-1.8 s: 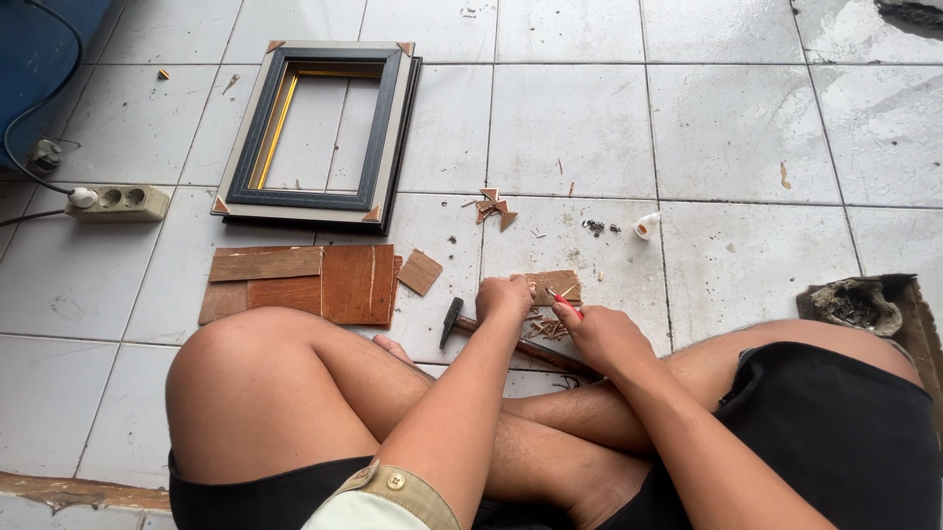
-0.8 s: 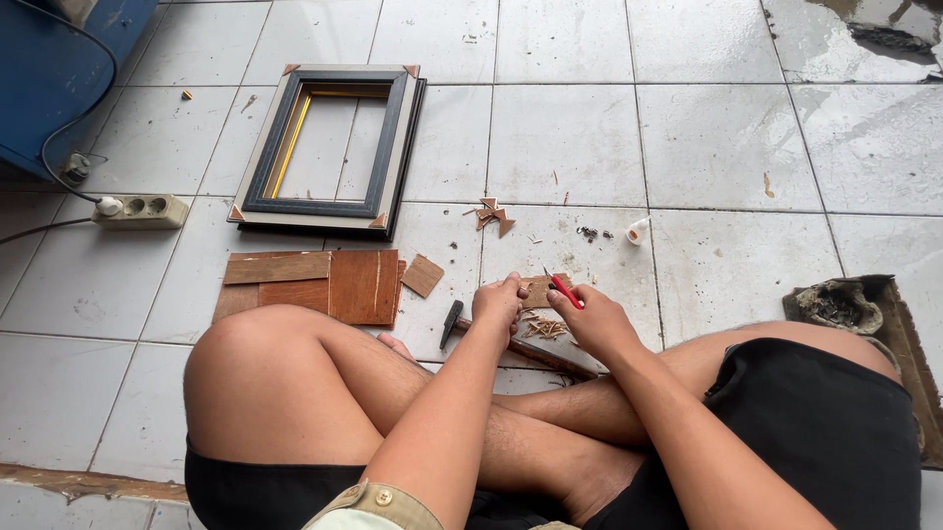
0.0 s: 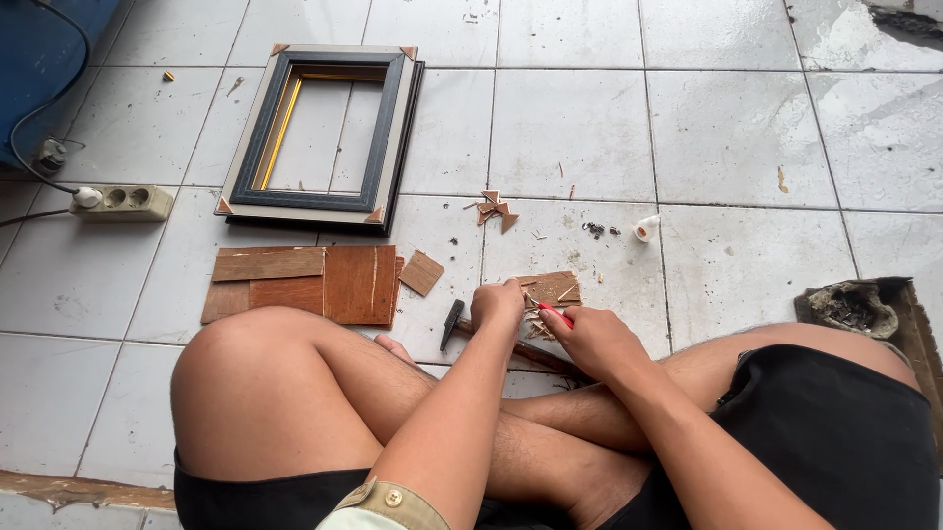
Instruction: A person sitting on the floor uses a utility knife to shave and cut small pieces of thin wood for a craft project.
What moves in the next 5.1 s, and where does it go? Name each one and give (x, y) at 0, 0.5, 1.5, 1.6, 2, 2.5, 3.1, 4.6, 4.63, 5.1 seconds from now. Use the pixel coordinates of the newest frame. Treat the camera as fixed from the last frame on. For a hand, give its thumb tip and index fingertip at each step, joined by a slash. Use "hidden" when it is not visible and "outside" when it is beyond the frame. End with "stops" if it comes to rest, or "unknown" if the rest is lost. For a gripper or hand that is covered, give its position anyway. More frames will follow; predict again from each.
red utility knife: (557, 314) (556, 313) (550, 309) (550, 310) (548, 307) (548, 305) (587, 291) (560, 312) (560, 312) (566, 306)
right hand: (543, 315)/(565, 345) (544, 313)/(565, 342) (540, 310)/(560, 346) (540, 310)/(559, 346) (538, 309)/(555, 341) (537, 307)/(554, 335) (563, 300)/(577, 322) (547, 328)/(557, 331) (548, 326)/(556, 330) (560, 313)/(557, 330)

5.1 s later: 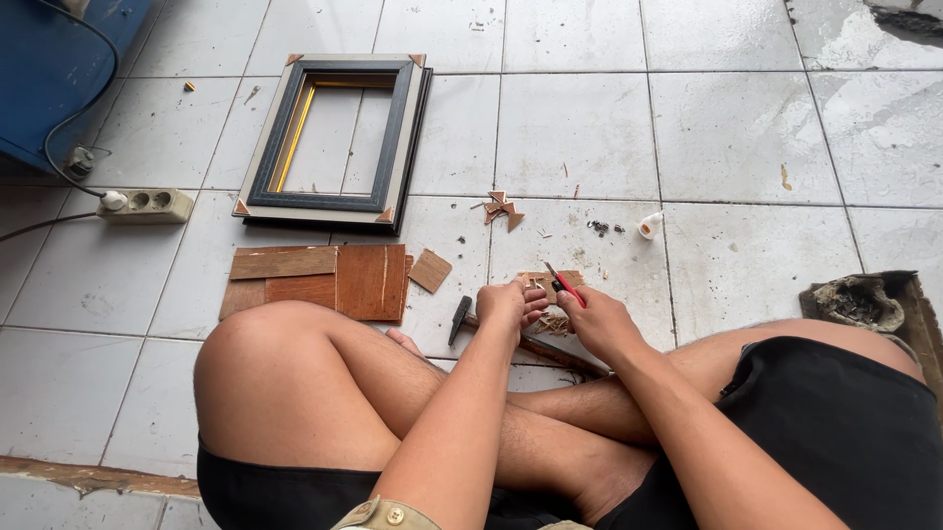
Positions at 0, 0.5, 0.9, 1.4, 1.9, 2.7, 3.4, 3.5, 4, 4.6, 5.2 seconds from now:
red utility knife: (569, 290) (564, 303) (558, 306) (552, 305) (554, 304) (550, 299) (548, 294) (548, 294) (552, 287) (600, 270) (591, 263)
small wood triangle: hidden hidden hidden hidden hidden hidden hidden hidden (528, 277) (565, 281) (503, 267)
left hand: (511, 283)/(520, 289) (517, 288)/(527, 300) (521, 291)/(526, 298) (521, 292)/(525, 299) (523, 290)/(525, 300) (523, 289)/(528, 297) (524, 288)/(529, 296) (523, 288)/(529, 295) (519, 285)/(529, 295) (561, 282)/(558, 291) (493, 271)/(505, 279)
right hand: (562, 297)/(560, 314) (555, 303)/(568, 327) (547, 307)/(568, 334) (545, 307)/(567, 328) (546, 304)/(566, 329) (542, 301)/(562, 321) (542, 298)/(562, 316) (544, 298)/(564, 318) (552, 290)/(564, 326) (571, 278)/(576, 290) (570, 292)/(585, 284)

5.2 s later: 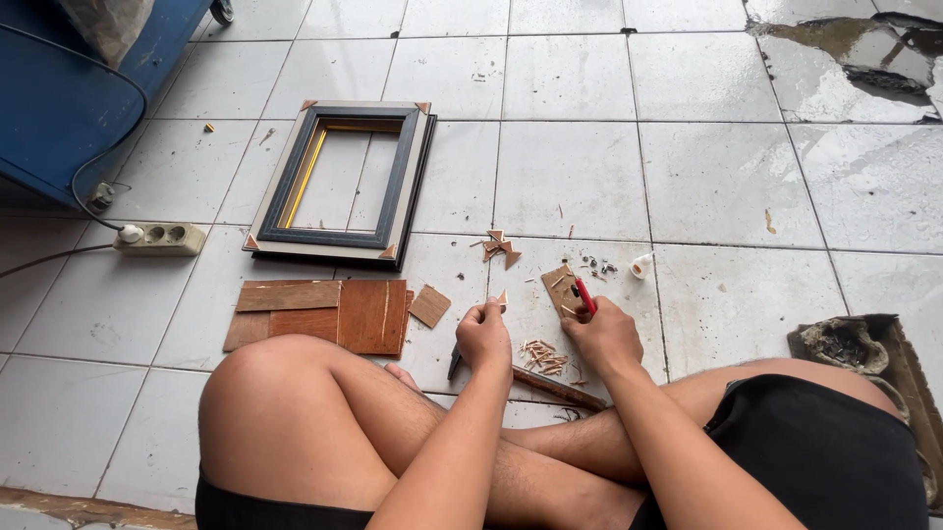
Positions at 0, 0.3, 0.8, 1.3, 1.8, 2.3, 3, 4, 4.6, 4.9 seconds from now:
red utility knife: (585, 296) (572, 306) (578, 299) (624, 296) (626, 296) (638, 304) (611, 296) (610, 311) (582, 316) (580, 317)
rectangular thin wood board: (563, 291) (563, 291) (563, 291) (565, 285) (560, 321) (562, 316) (569, 303) stops
small wood triangle: (501, 299) (505, 285) (486, 245) hidden hidden hidden hidden hidden hidden hidden
small wood triangle: hidden (559, 324) (560, 313) (599, 296) (596, 295) (608, 299) (590, 298) (548, 304) stops
left hand: (491, 303)/(502, 311) (497, 289)/(502, 298) (488, 262)/(490, 259) (539, 307)/(563, 280) (532, 324)/(541, 303) (540, 305)/(541, 302) (528, 296)/(525, 280) (540, 305)/(543, 310) stops
right hand: (565, 324)/(579, 316) (567, 333)/(561, 325) (563, 328)/(562, 317) (597, 305)/(605, 311) (593, 304)/(600, 309) (603, 307)/(613, 309) (584, 308)/(590, 309) (605, 324)/(609, 328) (575, 313)/(592, 338) (571, 313)/(594, 342)

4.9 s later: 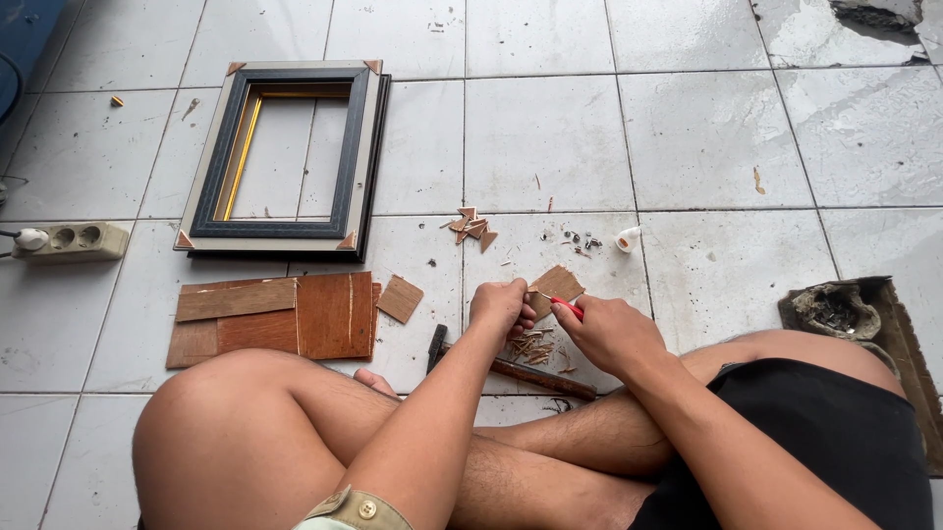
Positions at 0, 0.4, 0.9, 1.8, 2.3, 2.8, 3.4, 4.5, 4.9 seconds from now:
red utility knife: (567, 308) (568, 310) (561, 305) (561, 304) (563, 306) (571, 306) (595, 276) (575, 289) (571, 288)
small wood triangle: (530, 290) (533, 292) (531, 292) (532, 290) (534, 291) (535, 292) (563, 292) (556, 296) (552, 295)
left hand: (521, 294)/(528, 303) (521, 296)/(530, 305) (524, 295)/(528, 302) (525, 295)/(528, 304) (525, 295)/(529, 303) (526, 297)/(530, 304) (558, 294)/(556, 308) (547, 296)/(551, 318) (544, 289)/(548, 306)
right hand: (558, 306)/(584, 333) (559, 309)/(585, 336) (555, 307)/(578, 330) (553, 303)/(578, 329) (556, 306)/(580, 333) (571, 299)/(571, 340) (573, 289)/(581, 308) (554, 304)/(561, 313) (558, 308)/(569, 320)

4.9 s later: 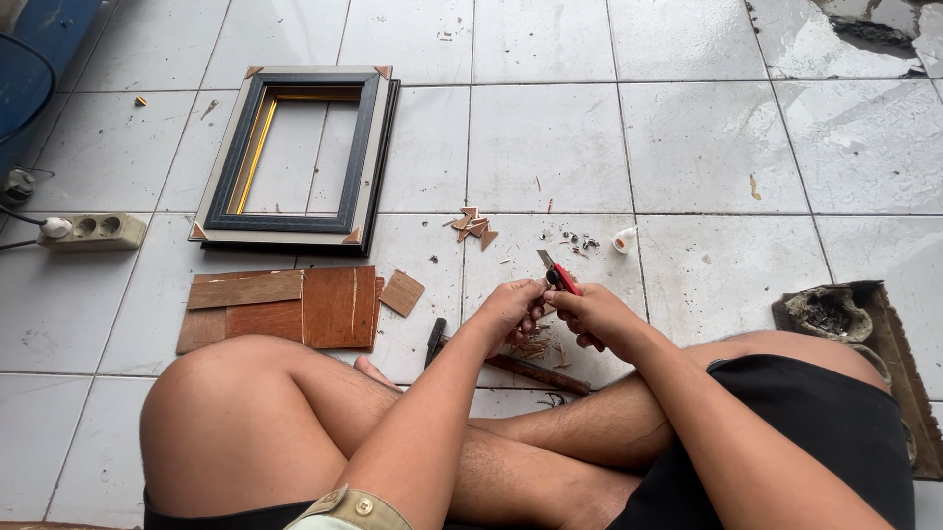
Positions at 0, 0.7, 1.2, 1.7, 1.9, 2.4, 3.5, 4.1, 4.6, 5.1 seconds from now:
red utility knife: (564, 281) (556, 314) (557, 315) (557, 314) (556, 315) (550, 313) (551, 312) (547, 307) (581, 296) (580, 300)
small wood triangle: (547, 289) (527, 302) (528, 300) (529, 301) (531, 300) (526, 300) (527, 301) (528, 300) (533, 304) (550, 308)
left hand: (539, 284)/(543, 301) (517, 295)/(525, 307) (519, 296)/(526, 305) (521, 297)/(527, 306) (522, 299)/(528, 306) (520, 298)/(527, 306) (518, 297)/(526, 305) (520, 299)/(529, 305) (522, 301)/(535, 318) (558, 332)/(554, 346)
right hand: (552, 300)/(562, 312) (546, 312)/(570, 345) (548, 311)/(568, 344) (547, 313)/(569, 346) (548, 315)/(568, 349) (542, 314)/(560, 346) (544, 313)/(563, 345) (541, 307)/(560, 339) (562, 304)/(569, 328) (558, 319)/(562, 321)

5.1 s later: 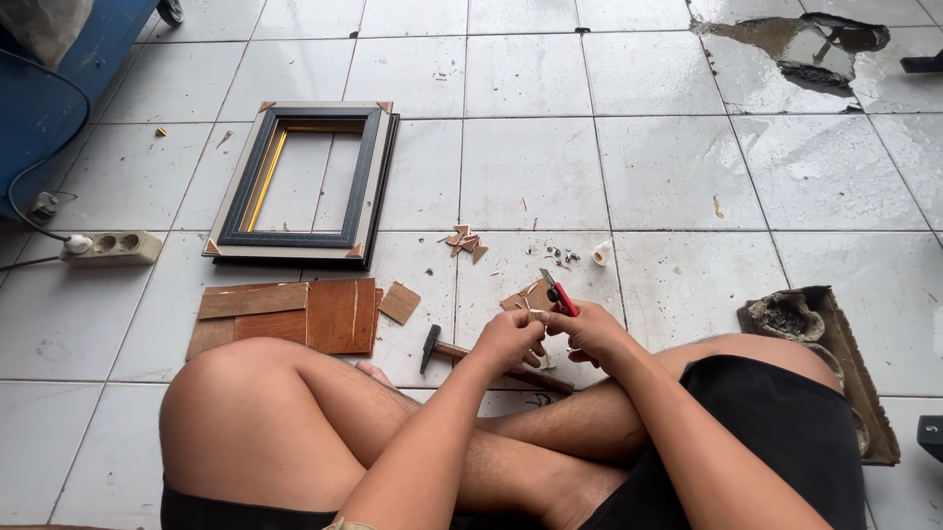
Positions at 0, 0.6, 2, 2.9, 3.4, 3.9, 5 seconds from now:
red utility knife: (561, 299) (629, 275) (646, 323) (574, 296) (573, 287) (586, 279) (559, 295)
small wood triangle: (536, 314) (430, 235) stops
small square wood piece: (398, 303) (398, 303) (398, 303) (398, 303) (398, 303) (398, 303) (487, 296)
left hand: (542, 328)/(539, 341) (464, 300)/(450, 300) (379, 341)/(367, 334) (510, 331)/(495, 319) (495, 304)/(501, 298) (498, 319)/(499, 312) (487, 304)/(478, 286)
right hand: (541, 316)/(546, 319) (607, 288)/(605, 293) (661, 332)/(667, 326) (562, 311)/(562, 300) (557, 304)/(554, 293) (568, 286)/(568, 286) (551, 313)/(551, 300)

